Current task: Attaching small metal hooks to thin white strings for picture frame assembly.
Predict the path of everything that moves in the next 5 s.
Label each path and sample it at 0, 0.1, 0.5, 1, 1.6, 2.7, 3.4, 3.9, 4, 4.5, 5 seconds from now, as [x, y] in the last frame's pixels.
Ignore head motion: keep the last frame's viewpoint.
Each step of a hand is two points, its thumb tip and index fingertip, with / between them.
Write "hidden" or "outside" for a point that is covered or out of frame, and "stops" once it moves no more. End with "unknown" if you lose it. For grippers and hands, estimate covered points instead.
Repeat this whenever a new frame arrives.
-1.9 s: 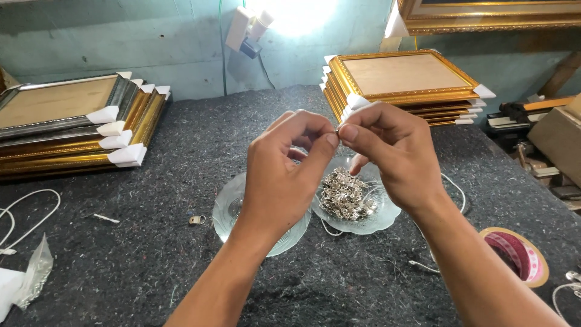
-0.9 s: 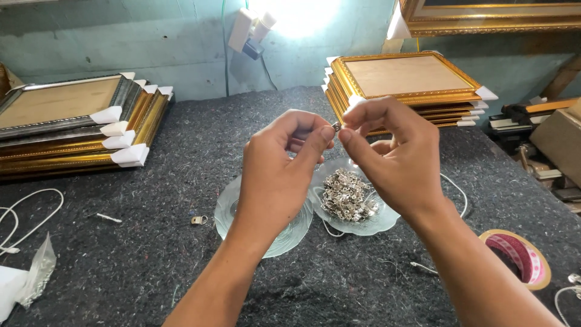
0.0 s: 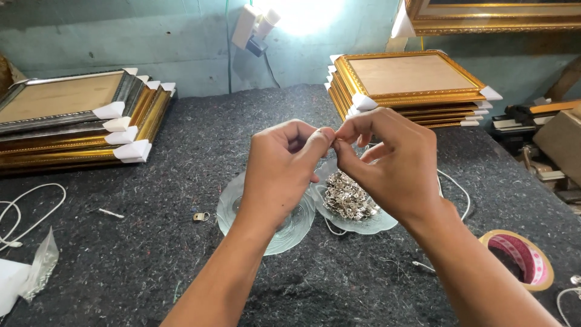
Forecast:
small metal hook: [334, 136] [335, 138] [340, 153] [336, 150] [335, 144] [350, 135] [353, 134] [348, 130] stops
left hand: [331, 130]/[328, 151] [331, 132]/[327, 153] [336, 139]/[343, 158] [332, 137]/[325, 155] [333, 127]/[326, 150] [342, 137]/[348, 136] [342, 139]/[351, 138] [336, 139]/[340, 148] [336, 138]/[341, 150] [338, 133]/[340, 148] [344, 141]/[337, 151]
right hand: [340, 142]/[342, 139] [341, 145]/[341, 142] [351, 139]/[351, 154] [336, 145]/[345, 149] [337, 147]/[344, 145] [355, 141]/[350, 113] [369, 127]/[349, 128] [347, 140]/[349, 137] [347, 139]/[352, 142] [349, 135]/[356, 139] [351, 129]/[353, 139]

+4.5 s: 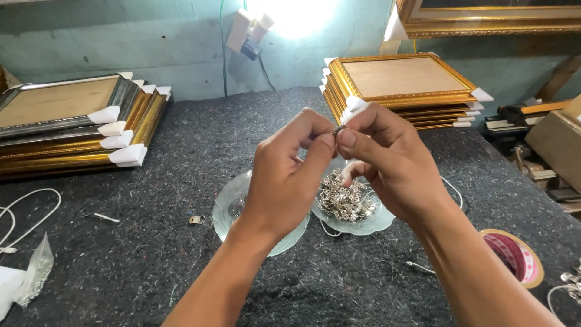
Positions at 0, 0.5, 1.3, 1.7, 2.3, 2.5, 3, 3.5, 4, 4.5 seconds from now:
small metal hook: [339, 131] [338, 134] [330, 142] [332, 141] [333, 143] [333, 144] [342, 148] [336, 144] [293, 139] [274, 178]
left hand: [330, 137]/[333, 151] [336, 145]/[330, 154] [324, 147]/[309, 167] [326, 145]/[309, 166] [325, 154]/[313, 158] [320, 147]/[312, 153] [334, 153]/[327, 163] [329, 153]/[320, 158] [285, 144]/[295, 153] [268, 178]/[263, 188]
right hand: [341, 138]/[348, 143] [343, 133]/[345, 142] [340, 133]/[333, 145] [340, 133]/[337, 146] [328, 154]/[336, 156] [334, 149]/[337, 153] [346, 151]/[370, 168] [344, 147]/[361, 166] [366, 117]/[368, 145] [346, 146]/[370, 166]

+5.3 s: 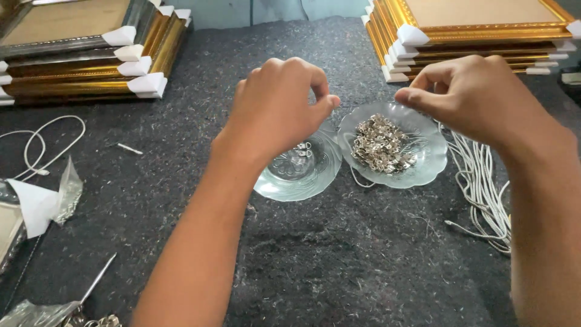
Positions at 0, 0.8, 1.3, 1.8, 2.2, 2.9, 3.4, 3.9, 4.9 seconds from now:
small metal hook: hidden hidden [390, 105] [381, 84] [379, 84] [378, 81] [379, 84] [374, 76] [399, 15]
left hand: [337, 101]/[322, 110] [355, 115]/[339, 125] [396, 127]/[382, 117] [376, 82]/[380, 89] [370, 89]/[375, 91] [368, 86]/[368, 89] [370, 86]/[369, 92] [360, 77]/[365, 83] [379, 32]/[386, 29]
right hand: [394, 96]/[417, 118] [389, 140]/[390, 144] [390, 93]/[388, 108] [398, 82]/[403, 93] [415, 141]/[415, 146] [405, 144]/[398, 148] [390, 147]/[389, 146] [396, 124]/[399, 127] [434, 37]/[430, 20]

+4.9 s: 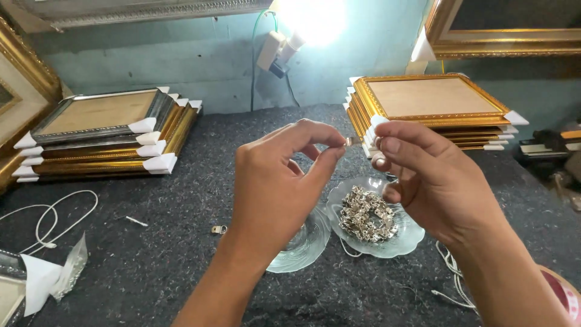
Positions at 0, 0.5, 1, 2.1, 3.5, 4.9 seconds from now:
small metal hook: [351, 141] [360, 147] [367, 151] [357, 156] hidden [345, 164]
left hand: [340, 149]/[343, 150] [344, 154]/[348, 156] [354, 157]/[358, 155] [289, 165]/[293, 171] [205, 132]/[205, 128] [341, 166]/[330, 162]
right hand: [384, 146]/[381, 132] [373, 151]/[375, 134] [369, 161]/[369, 143] [361, 158]/[360, 159] [344, 170]/[346, 167] [344, 172]/[350, 167]

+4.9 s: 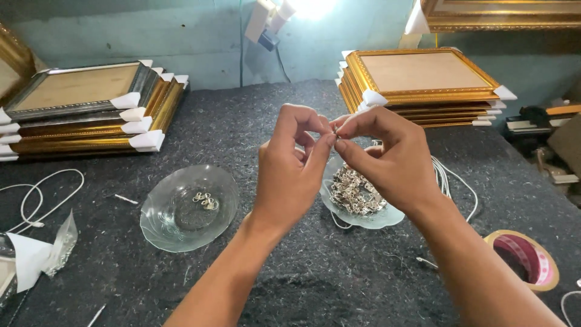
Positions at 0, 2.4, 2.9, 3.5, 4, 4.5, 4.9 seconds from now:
small metal hook: [336, 134] hidden hidden [378, 121] [348, 133] [334, 134] [337, 135]
left hand: [332, 136]/[320, 131] outside outside [317, 141]/[313, 126] [344, 143]/[344, 133] [327, 140]/[329, 139] [330, 142]/[330, 149]

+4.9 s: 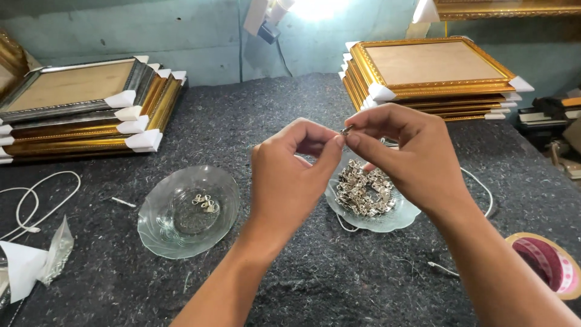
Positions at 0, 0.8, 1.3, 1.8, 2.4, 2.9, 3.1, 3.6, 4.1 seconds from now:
small metal hook: [346, 131] [345, 128] [345, 130] [343, 129] [337, 134] [328, 135] [327, 131] [337, 130] [338, 133]
left hand: [339, 139]/[338, 146] [340, 135]/[342, 124] [336, 132]/[337, 139] [338, 135]/[341, 134] [330, 133]/[333, 141] [323, 135]/[325, 144] [321, 132]/[323, 142] [330, 135]/[336, 131] [337, 140]/[339, 148]
right hand: [346, 139]/[346, 130] [346, 139]/[343, 129] [347, 139]/[343, 130] [348, 131]/[345, 137] [355, 130]/[340, 135] [340, 131]/[330, 135] [334, 138]/[328, 134] [344, 133]/[343, 130] [346, 133]/[346, 135]

